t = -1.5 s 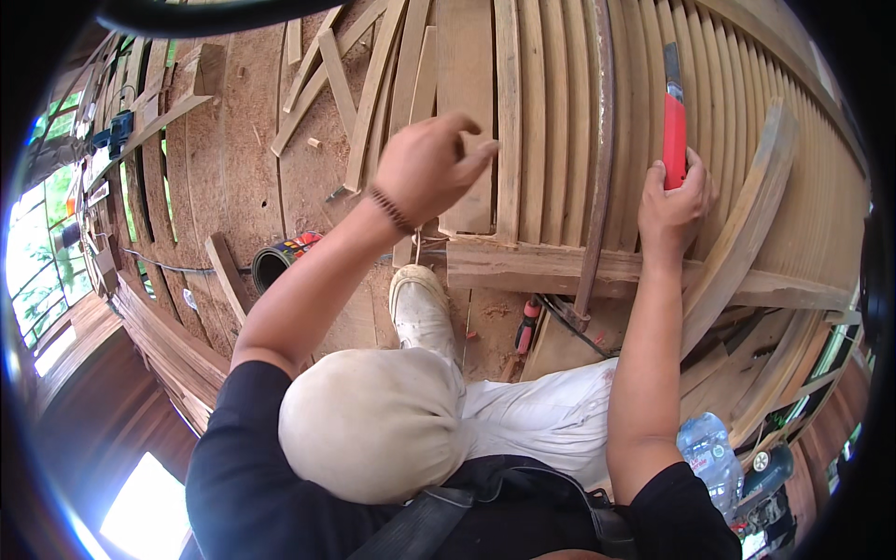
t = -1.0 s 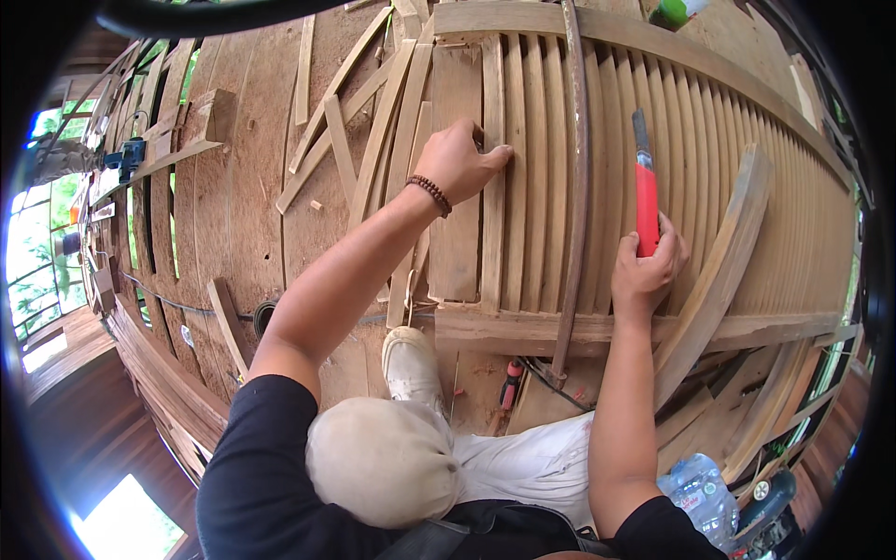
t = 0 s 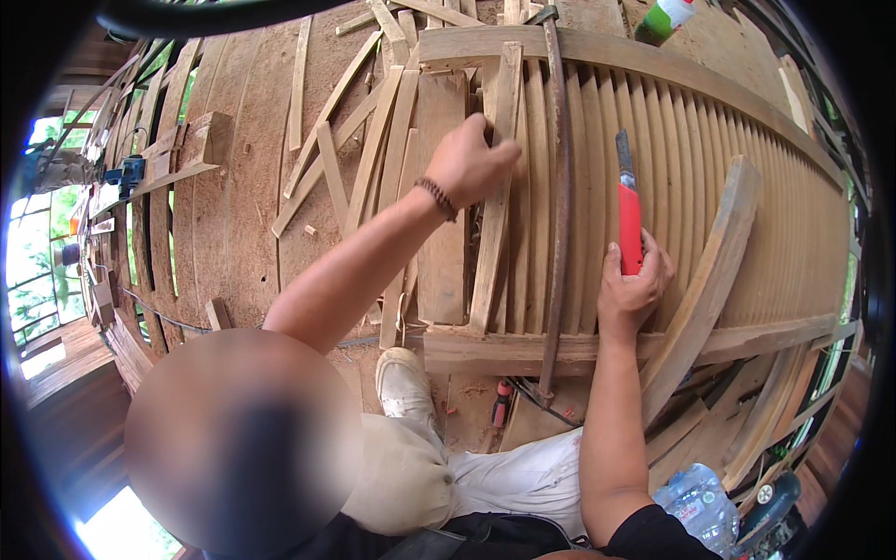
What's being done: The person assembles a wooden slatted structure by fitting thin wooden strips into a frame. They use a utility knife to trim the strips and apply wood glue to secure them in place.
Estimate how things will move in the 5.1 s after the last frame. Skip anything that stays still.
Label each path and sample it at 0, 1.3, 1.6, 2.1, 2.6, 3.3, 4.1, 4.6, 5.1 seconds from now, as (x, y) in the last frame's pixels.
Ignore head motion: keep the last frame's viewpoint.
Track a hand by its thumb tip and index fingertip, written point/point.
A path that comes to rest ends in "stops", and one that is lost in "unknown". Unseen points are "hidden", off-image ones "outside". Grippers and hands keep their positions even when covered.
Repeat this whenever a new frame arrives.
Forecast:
red utility knife: (629, 213) (667, 313) (648, 451) (505, 496) (489, 509) (481, 497) (531, 483) (538, 482) (497, 515)
thin wooden slat: (497, 189) (369, 458) (463, 472) (448, 479) (445, 496) (453, 470) (452, 471) (458, 481) (464, 490)
left hand: (516, 142)/(491, 149) (449, 384)/(435, 329) (479, 488)/(435, 458) (450, 505)/(433, 471) (451, 518)/(420, 493) (439, 493)/(435, 468) (454, 488)/(427, 465) (468, 503)/(436, 475) (466, 514)/(453, 482)
right hand: (617, 251)/(641, 232) (659, 350)/(645, 298) (579, 472)/(586, 434) (485, 517)/(502, 477) (467, 536)/(490, 488) (461, 521)/(487, 484) (470, 492)/(478, 460) (510, 491)/(499, 464) (492, 511)/(479, 499)

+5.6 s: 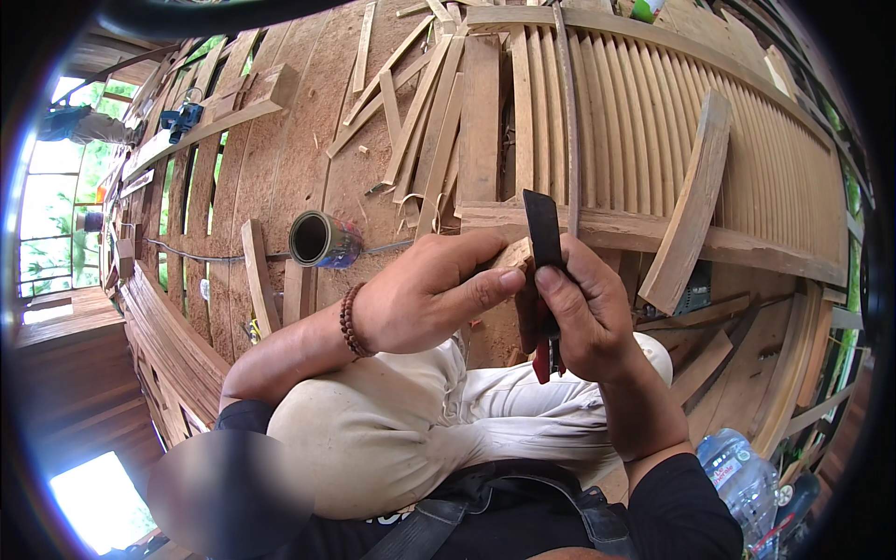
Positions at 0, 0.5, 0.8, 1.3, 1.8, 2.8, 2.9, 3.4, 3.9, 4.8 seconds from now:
red utility knife: (549, 287) (550, 290) (552, 274) (538, 261) (525, 250) (577, 220) (584, 232) (612, 222) (642, 219) (559, 235)
thin wooden slat: (514, 256) (512, 264) (511, 254) (497, 229) (491, 225) (378, 149) (387, 146) (463, 162) (503, 188) (513, 210)
left hand: (516, 280)/(503, 274) (527, 291)/(529, 278) (517, 285)/(503, 268) (506, 259)/(479, 249) (506, 258)/(472, 253) (209, 108)/(229, 104) (214, 114)/(232, 109) (296, 175)/(318, 169) (395, 252)/(399, 278) (516, 232)/(489, 226)
right hand: (542, 270)/(517, 271) (536, 277)/(524, 288) (533, 271)/(532, 263) (524, 263)/(524, 229) (519, 247)/(516, 219) (548, 220)/(545, 216) (556, 212)/(551, 212) (604, 180)/(596, 169) (625, 189)/(624, 161) (558, 237)/(556, 214)

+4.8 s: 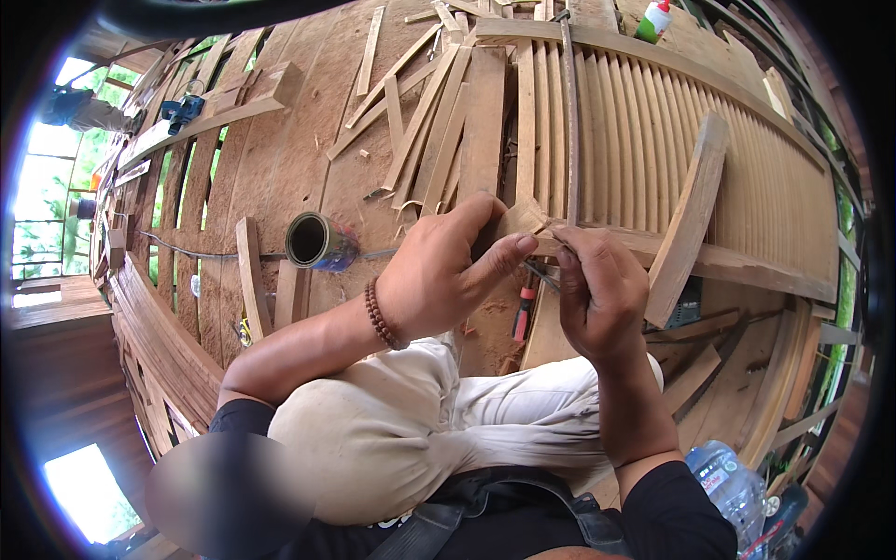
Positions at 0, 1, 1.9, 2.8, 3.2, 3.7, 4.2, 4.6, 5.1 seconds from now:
red utility knife: (563, 246) (545, 262) (526, 247) (543, 249) (538, 251) (530, 253) (510, 237) (560, 248) (561, 263)
thin wooden slat: (519, 221) (515, 229) (506, 222) (508, 219) (509, 222) (507, 227) (494, 228) (493, 215) (503, 227)
left hand: (522, 243)/(494, 235) (517, 253)/(492, 262) (511, 253)/(476, 258) (507, 239)/(493, 254) (507, 241)/(503, 255) (507, 258)/(500, 250) (485, 261)/(476, 244) (489, 241)/(471, 228) (497, 254)/(479, 235)
right hand: (562, 249)/(561, 227) (547, 273)/(553, 233) (533, 265)/(533, 223) (551, 253)/(548, 225) (547, 258)/(543, 226) (539, 265)/(535, 231) (521, 263)/(518, 228) (544, 220)/(532, 214) (544, 225)/(529, 229)

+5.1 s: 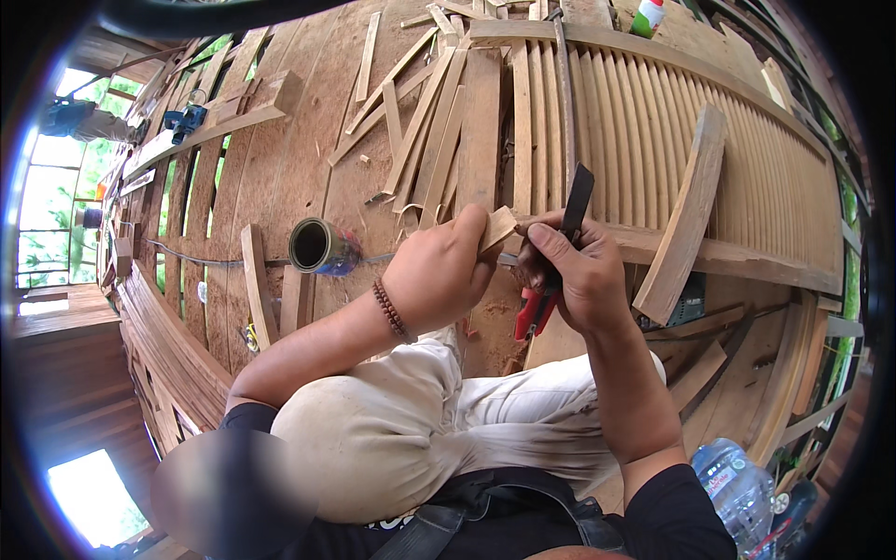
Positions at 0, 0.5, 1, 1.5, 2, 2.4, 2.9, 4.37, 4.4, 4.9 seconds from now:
red utility knife: (554, 262) (544, 267) (542, 278) (545, 279) (547, 292) (545, 272) (561, 260) (621, 159) (619, 158) (600, 179)
thin wooden slat: (497, 228) (502, 246) (506, 248) (509, 251) (508, 258) (504, 269) (485, 238) (481, 151) (484, 150) (498, 137)
left hand: (492, 255)/(473, 237) (510, 262)/(488, 268) (517, 271)/(494, 281) (517, 274)/(500, 284) (520, 282)/(516, 282) (519, 290)/(514, 281) (500, 262)/(474, 251) (504, 127)/(490, 133) (505, 124)/(492, 130) (515, 110)/(509, 116)
right hand: (536, 224)/(522, 229) (539, 251)/(520, 247) (534, 264)/(516, 257) (537, 265)/(514, 258) (538, 269)/(517, 277) (532, 272)/(534, 281) (542, 230)/(536, 224) (605, 156)/(619, 129) (601, 159)/(617, 130) (590, 180)/(605, 151)

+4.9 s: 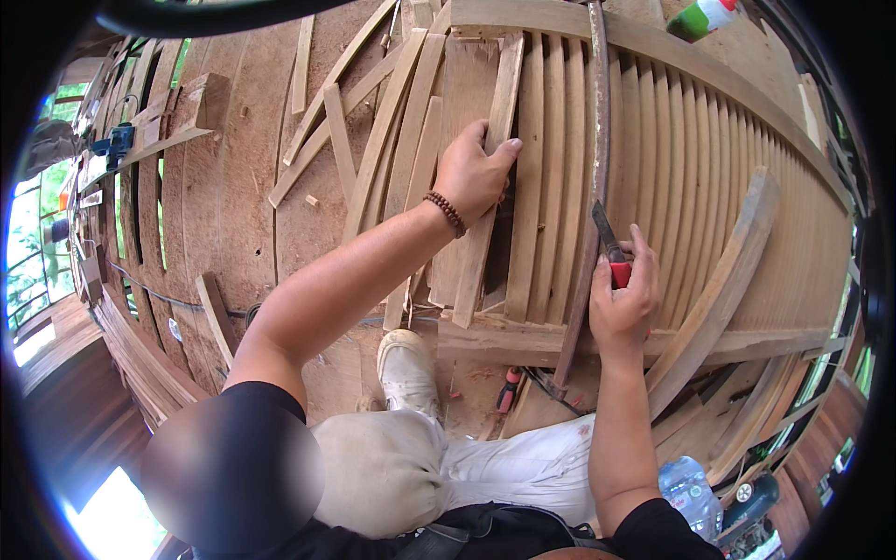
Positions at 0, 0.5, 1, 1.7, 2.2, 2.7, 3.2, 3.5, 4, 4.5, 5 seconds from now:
thin wooden slat: (489, 179) (493, 180) (492, 180) (497, 181) (500, 179) (495, 181) (495, 179) (498, 180) (497, 181) (493, 180) (511, 180)

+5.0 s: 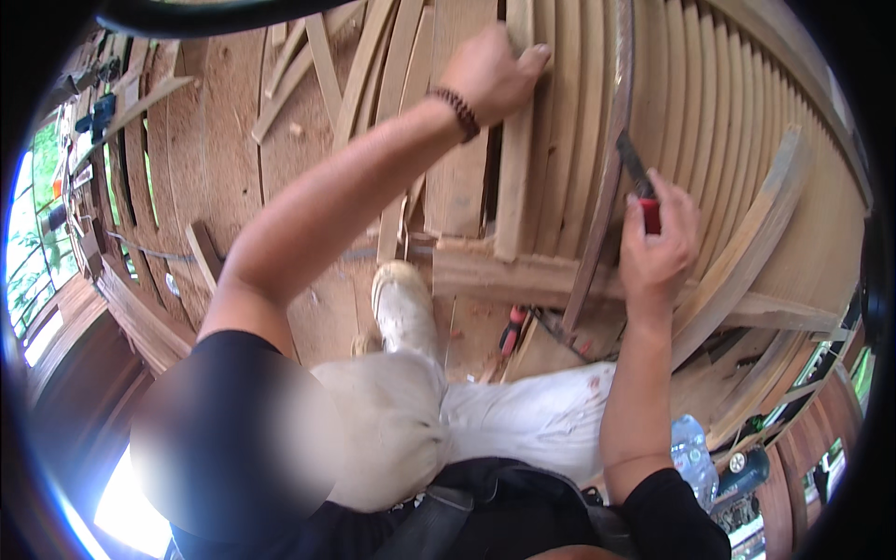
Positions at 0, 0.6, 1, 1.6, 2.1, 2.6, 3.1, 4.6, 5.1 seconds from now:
left hand: (545, 54)/(505, 59) (522, 214)/(491, 200) (511, 206)/(484, 197) (515, 210)/(486, 217) (517, 217)/(489, 215) (524, 190)/(490, 174) (539, 64)/(498, 70) (481, 91)/(415, 58) (491, 89)/(420, 58)

